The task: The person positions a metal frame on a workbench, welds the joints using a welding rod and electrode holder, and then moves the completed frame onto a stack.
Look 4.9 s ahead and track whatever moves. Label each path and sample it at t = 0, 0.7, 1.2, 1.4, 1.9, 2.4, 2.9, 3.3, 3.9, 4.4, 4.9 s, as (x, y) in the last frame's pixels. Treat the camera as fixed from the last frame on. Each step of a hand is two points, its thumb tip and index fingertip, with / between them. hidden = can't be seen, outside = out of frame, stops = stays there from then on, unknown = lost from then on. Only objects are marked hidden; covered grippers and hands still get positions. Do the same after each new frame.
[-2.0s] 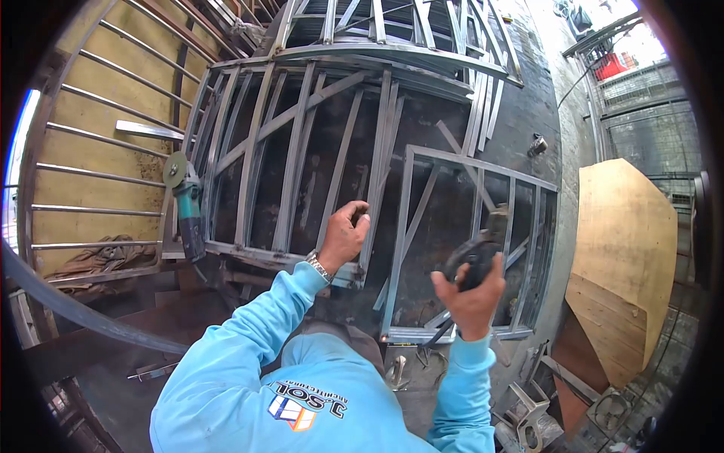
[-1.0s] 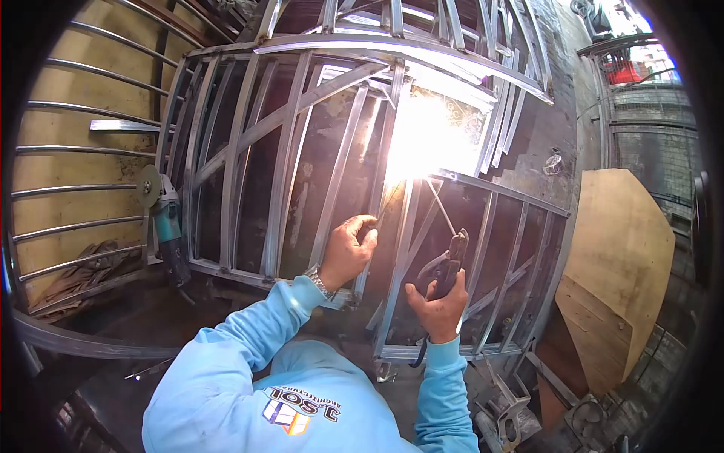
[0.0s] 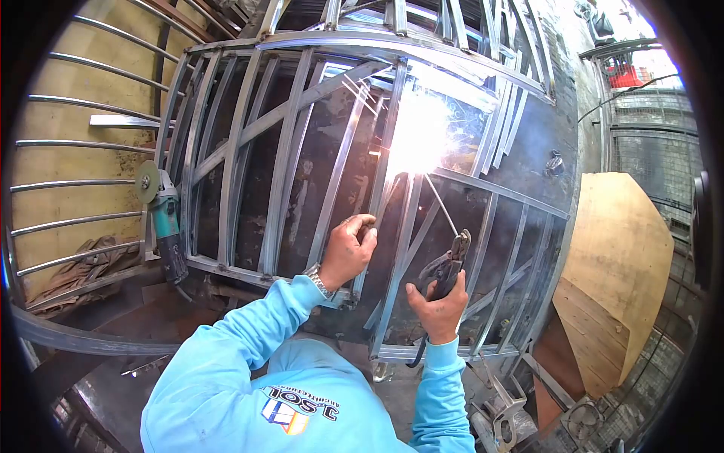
black electrode holder with electrode: (451, 268) (454, 277) (451, 270) (451, 269) (456, 279) (455, 279) (452, 275) (455, 281) (451, 276) (454, 278) (489, 302)
left hand: (373, 230)/(372, 218) (374, 230)/(372, 217) (373, 231)/(372, 219) (373, 230)/(372, 218) (374, 230)/(372, 218) (374, 231)/(373, 220) (373, 229)/(374, 218) (374, 230)/(373, 218) (374, 230)/(373, 219) (374, 229)/(373, 218) (388, 218)/(387, 205)
right hand: (409, 285)/(441, 276) (412, 287)/(448, 271) (408, 286)/(440, 277) (406, 285)/(438, 274) (412, 288)/(445, 277) (412, 292)/(443, 283) (408, 289)/(440, 279) (410, 290)/(444, 278) (408, 289)/(440, 282) (411, 289)/(445, 278) (438, 317)/(478, 297)

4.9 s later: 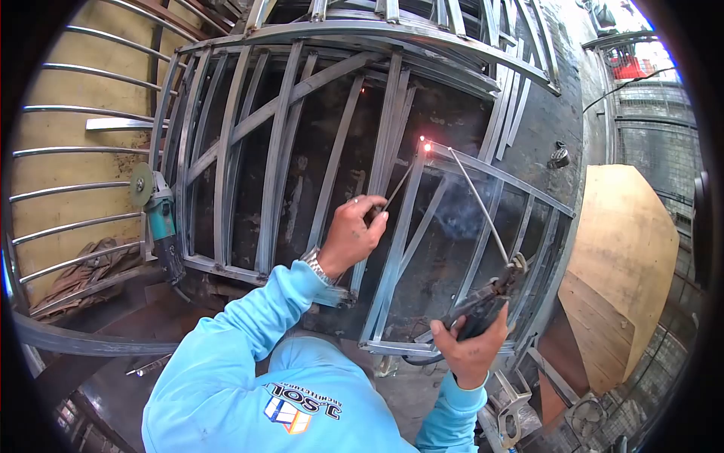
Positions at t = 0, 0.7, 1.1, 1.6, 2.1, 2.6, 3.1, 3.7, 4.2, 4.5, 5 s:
black electrode holder with electrode: (489, 304) (564, 374) (476, 245) (458, 249) (466, 255) (458, 249) (451, 245) (456, 246) stops
thin loose welding rod: (388, 202) (392, 172) (394, 184) (388, 183) (386, 184) (385, 185) (381, 188) (392, 181) (396, 178) (397, 177) hidden
left hand: (384, 214)/(382, 201) (389, 177)/(387, 169) (396, 186)/(393, 178) (387, 190)/(386, 182) (385, 189)/(382, 182) (386, 193)/(382, 183) (382, 194)/(381, 186) (394, 186)/(391, 179) stops
right hand: (435, 319)/(477, 298) (510, 388)/(549, 356) (428, 266)/(461, 254) (415, 264)/(446, 255) (421, 265)/(453, 260) (413, 265)/(445, 258) (405, 262)/(441, 251) (411, 261)/(443, 254) stops

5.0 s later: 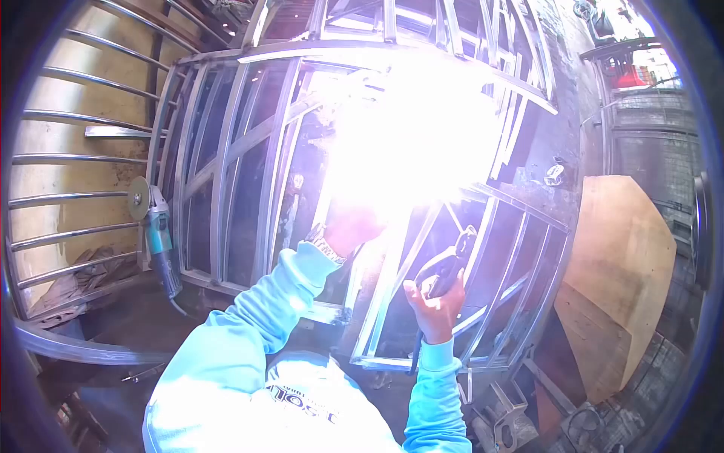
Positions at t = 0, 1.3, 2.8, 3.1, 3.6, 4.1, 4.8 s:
black electrode holder with electrode: (451, 266) (491, 306) outside (417, 445) (397, 435) (393, 431) (393, 428)
thin loose welding rod: hidden (377, 267) hidden hidden (459, 315) (463, 302) (463, 302)
rectangular steel frame with three crossbars: (467, 267) (467, 267) (467, 274) (470, 271) (468, 286) stops
left hand: (391, 204)/(390, 200) (377, 274)/(376, 274) (400, 361)/(407, 354) (408, 369)/(414, 363) (458, 323)/(454, 317) (453, 316)/(471, 307) (455, 317)/(471, 305)
right hand: (408, 281)/(437, 271) (446, 313)/(478, 299) outside/(415, 449) (398, 442)/(416, 434) (376, 430)/(389, 432) (375, 425)/(388, 427) (376, 423)/(387, 424)

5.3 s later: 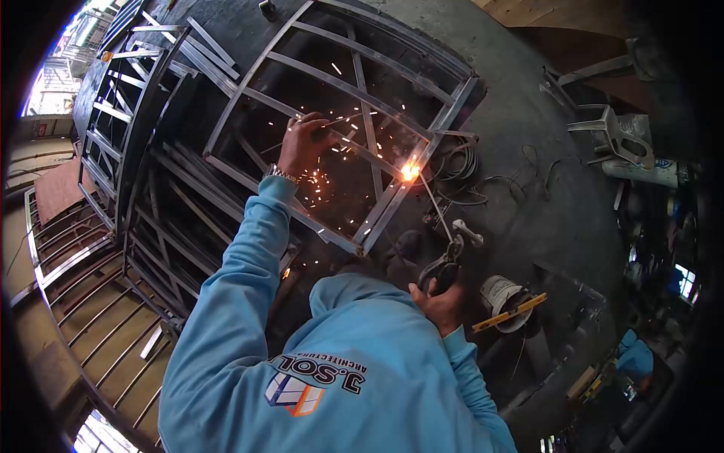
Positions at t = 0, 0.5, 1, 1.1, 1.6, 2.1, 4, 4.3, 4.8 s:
black electrode holder with electrode: (446, 272) (440, 270) (437, 267) (438, 268) (445, 272) (438, 272) (446, 269) (446, 264) (454, 237)
right hand: (409, 285)/(435, 269) (409, 284)/(433, 270) (406, 284)/(430, 274) (406, 285)/(429, 275) (410, 285)/(434, 269) (406, 287)/(430, 274) (419, 280)/(434, 270) (410, 276)/(436, 267) (417, 249)/(443, 237)

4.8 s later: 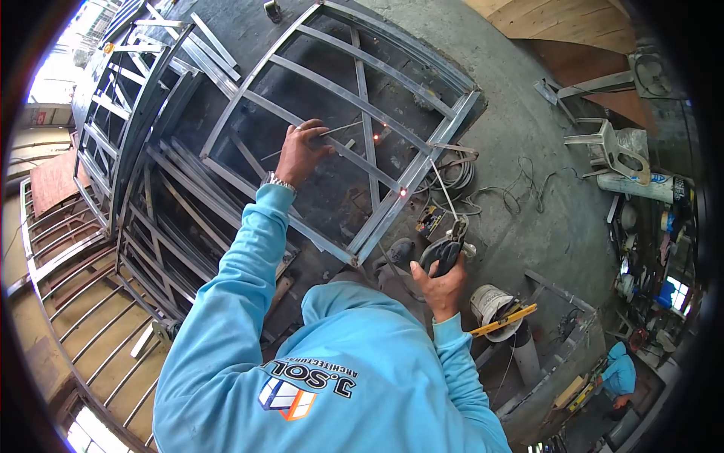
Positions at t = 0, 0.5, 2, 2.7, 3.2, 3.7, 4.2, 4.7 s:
black electrode holder with electrode: (449, 251) (455, 235) (455, 240) (458, 242) (458, 238) (457, 237) (483, 246) (518, 239)
thin loose welding rod: (313, 137) (314, 137) (314, 137) (314, 137) (314, 137) (315, 137) (313, 137) (323, 115)
left hand: (331, 152)/(328, 129) (332, 152)/(328, 129) (330, 152)/(327, 128) (331, 150)/(326, 129) (331, 151)/(328, 128) (332, 150)/(326, 129) (331, 150)/(328, 129) (341, 109)/(335, 101)
right hand: (412, 263)/(438, 252) (420, 244)/(447, 233) (419, 251)/(444, 237) (421, 249)/(446, 236) (422, 248)/(447, 235) (420, 247)/(445, 233) (445, 252)/(466, 239) (487, 250)/(505, 237)

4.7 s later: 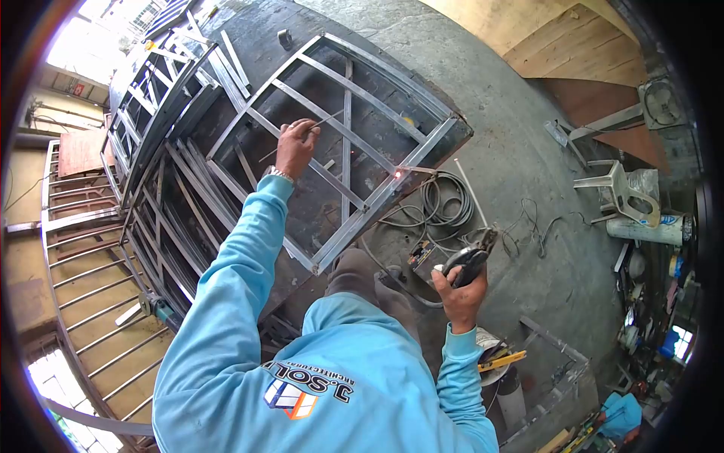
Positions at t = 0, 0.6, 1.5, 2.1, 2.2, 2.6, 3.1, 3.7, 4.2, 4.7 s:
black electrode holder with electrode: (472, 262) (461, 204) (458, 204) (464, 201) (462, 200) (458, 200) (464, 205) (459, 203) (457, 201) (468, 202)
thin loose welding rod: (303, 134) (318, 131) stops
left hand: (318, 130)/(316, 123) (338, 132)/(328, 114) stops
right hand: (434, 269)/(459, 259) (428, 219)/(452, 211) (426, 219)/(450, 212) (431, 214)/(454, 209) (429, 213)/(452, 208) (427, 215)/(447, 207) (431, 215)/(454, 206) (427, 216)/(450, 210) (426, 217)/(448, 210) (431, 216)/(455, 205)

